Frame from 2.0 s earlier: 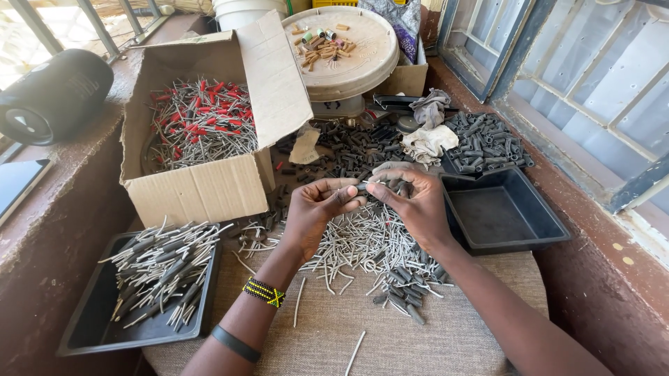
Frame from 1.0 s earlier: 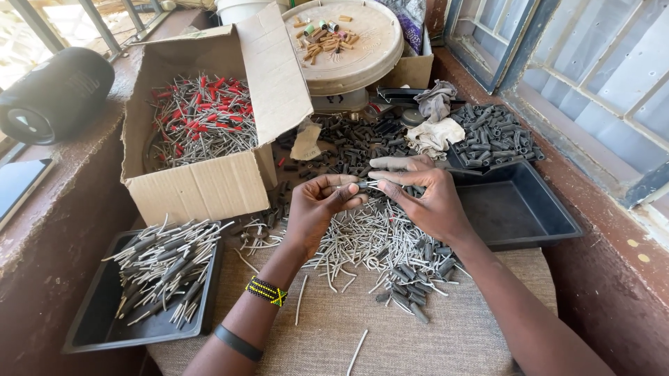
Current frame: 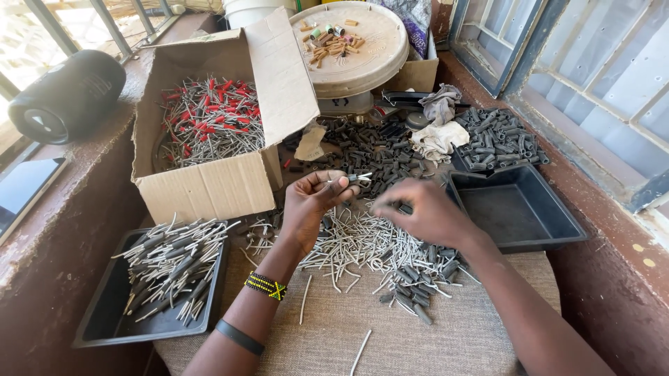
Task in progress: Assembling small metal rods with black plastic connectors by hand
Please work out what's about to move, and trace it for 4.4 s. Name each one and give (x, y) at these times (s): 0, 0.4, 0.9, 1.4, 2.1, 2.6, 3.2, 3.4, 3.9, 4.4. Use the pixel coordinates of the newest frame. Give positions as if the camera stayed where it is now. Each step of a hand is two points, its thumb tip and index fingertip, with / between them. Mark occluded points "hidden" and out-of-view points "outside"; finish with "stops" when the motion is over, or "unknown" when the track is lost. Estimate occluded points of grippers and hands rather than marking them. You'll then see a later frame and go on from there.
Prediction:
black plastic connector: (350, 180) (351, 180) (356, 184) (359, 185) (352, 181) (355, 185) (361, 189) (361, 194) (365, 191) (359, 184)
thin metal rod: hidden (367, 225) (381, 179) (373, 180) hidden hidden hidden hidden hidden hidden
left hand: (347, 180)/(346, 176) (348, 181)/(347, 176) (352, 185)/(350, 179) (356, 185)/(353, 180) (349, 181)/(347, 176) (352, 184)/(350, 180) (357, 188)/(354, 184) (366, 194)/(363, 187) (365, 190)/(360, 184) (357, 185)/(354, 178)
right hand: (380, 212)/(376, 215) (376, 227)/(372, 225) (395, 181)/(394, 178) (385, 186)/(386, 176) (374, 234)/(371, 227) (374, 238)/(369, 229) (390, 190)/(381, 187) (388, 190)/(382, 184) (383, 190)/(376, 186) (392, 181)/(386, 173)

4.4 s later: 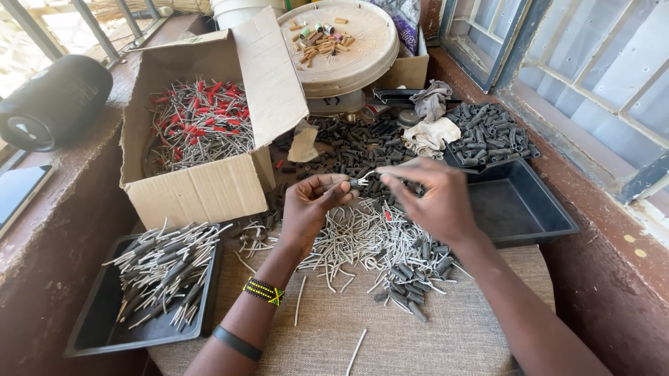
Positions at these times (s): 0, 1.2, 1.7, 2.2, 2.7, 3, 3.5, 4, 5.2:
black plastic connector: (353, 184) (360, 186) (341, 182) (176, 264) hidden hidden hidden hidden hidden
left hand: (352, 185)/(349, 178) (357, 188)/(354, 181) (340, 186)/(334, 174) (172, 262)/(173, 254) (343, 194)/(352, 194) (333, 204)/(336, 197) (339, 204)/(340, 197) (326, 199)/(325, 193) (332, 225)/(334, 216)
right hand: (386, 179)/(380, 172) (392, 176)/(388, 172) (385, 179)/(383, 168) (380, 194)/(375, 190) (379, 208)/(374, 190) (383, 277)/(364, 238) (381, 214)/(369, 212) (353, 264)/(344, 247) (221, 183)/(200, 170)

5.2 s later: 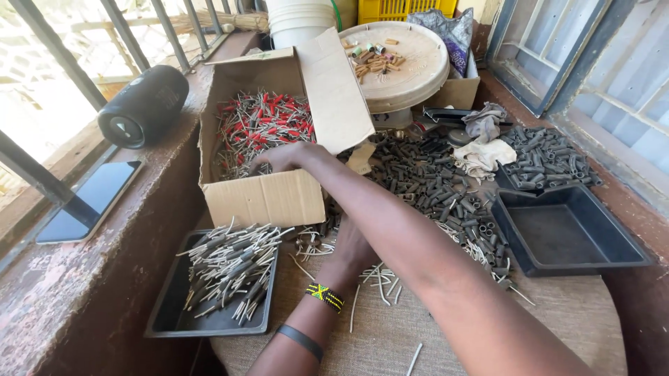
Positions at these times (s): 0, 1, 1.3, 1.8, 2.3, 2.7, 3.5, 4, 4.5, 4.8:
handful of metal rods: hidden hidden (268, 161) (397, 196) hidden hidden hidden hidden hidden hidden
left hand: (377, 235)/(379, 227) (380, 232)/(384, 226) (385, 226)/(387, 213) (383, 225)/(382, 217) (384, 215)/(383, 207) (376, 232)/(380, 213) (372, 235)/(380, 216) (371, 237)/(379, 220) stops
right hand: (272, 187)/(253, 173) (264, 187)/(253, 181) (276, 163)/(261, 152) (413, 203)/(400, 194) (309, 177)/(296, 172) (263, 187)/(227, 183) (249, 172)/(222, 181) (246, 186)/(227, 189) (245, 194)/(236, 192) (245, 192)/(236, 192)

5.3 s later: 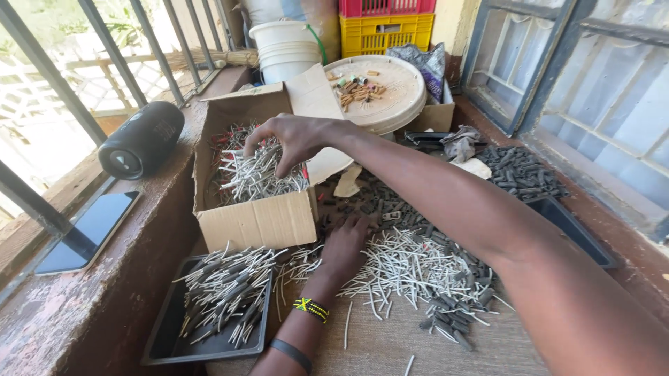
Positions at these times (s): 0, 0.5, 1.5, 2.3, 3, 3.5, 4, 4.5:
black plastic connector: hidden hidden (382, 200) (366, 201) (373, 201) (384, 200) (386, 201) (388, 205)
handful of metal rods: (259, 172) (358, 235) hidden hidden hidden hidden hidden hidden
thin metal rod: hidden hidden hidden hidden (405, 218) (405, 203) stops
left hand: (365, 243)/(370, 224) (370, 218)/(370, 211) (386, 192)/(384, 192) (371, 211)/(368, 204) (375, 202)/(375, 196) (377, 200)/(387, 194) (377, 200)/(386, 193) (383, 207)/(383, 201)
right hand: (280, 176)/(250, 158) (384, 247)/(356, 229) (394, 292)/(367, 247) (411, 259)/(406, 236) (419, 220)/(409, 216) (425, 205)/(417, 201) (428, 206)/(425, 201) (416, 206)/(411, 194)

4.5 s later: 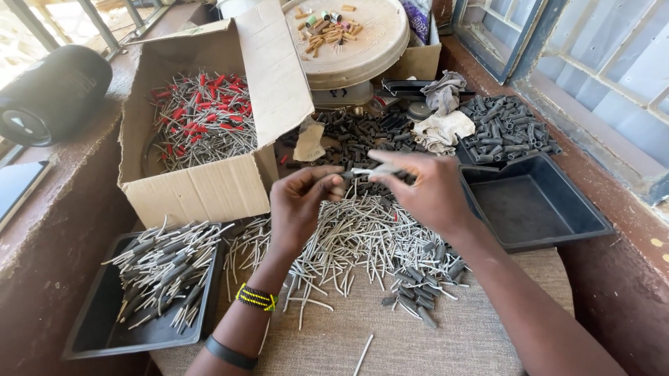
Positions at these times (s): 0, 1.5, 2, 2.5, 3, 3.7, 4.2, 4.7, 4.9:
black plastic connector: (346, 174) (336, 171) (347, 179) (346, 190) (346, 176) (337, 171) stops
thin metal rod: hidden hidden hidden hidden hidden hidden (377, 208) (372, 161) (360, 161)
left hand: (340, 177)/(341, 169) (329, 174)/(333, 164) (338, 181)/(341, 172) (340, 190)/(341, 182) (340, 181)/(339, 168) (326, 172)/(329, 163) stops
right hand: (378, 175)/(372, 161) (385, 168)/(383, 159) (383, 178)/(376, 170) (354, 189)/(350, 183) (355, 179)/(353, 164) (367, 184)/(363, 175) (389, 200)/(388, 199) (406, 150)/(399, 148) (386, 151)/(382, 147)

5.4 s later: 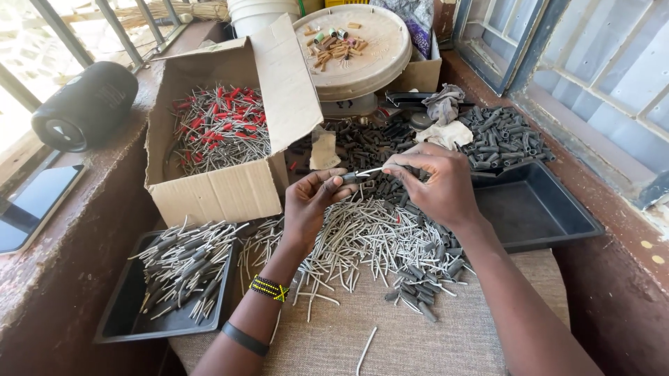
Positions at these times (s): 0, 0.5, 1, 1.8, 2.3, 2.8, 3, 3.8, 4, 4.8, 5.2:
black plastic connector: (349, 179) (352, 182) (357, 183) (358, 183) (358, 180) (159, 227) (158, 250) hidden hidden hidden hidden
left hand: (339, 178)/(343, 170) (344, 182)/(348, 175) (350, 180)/(354, 176) (346, 181)/(357, 178) (351, 183)/(353, 172) (152, 229)/(153, 218) (156, 250)/(158, 239) (324, 204)/(335, 204) (326, 211)/(334, 213) (307, 208)/(314, 210) (331, 192)/(329, 183)
right hand: (388, 166)/(386, 162) (380, 177)/(377, 173) (379, 179)/(374, 176) (383, 180)/(372, 171) (372, 179)/(368, 170) (368, 190)/(362, 186) (365, 193)/(362, 188) (380, 193)/(370, 184) (365, 239)/(357, 205) (376, 214)/(365, 205) (376, 203)/(366, 197)

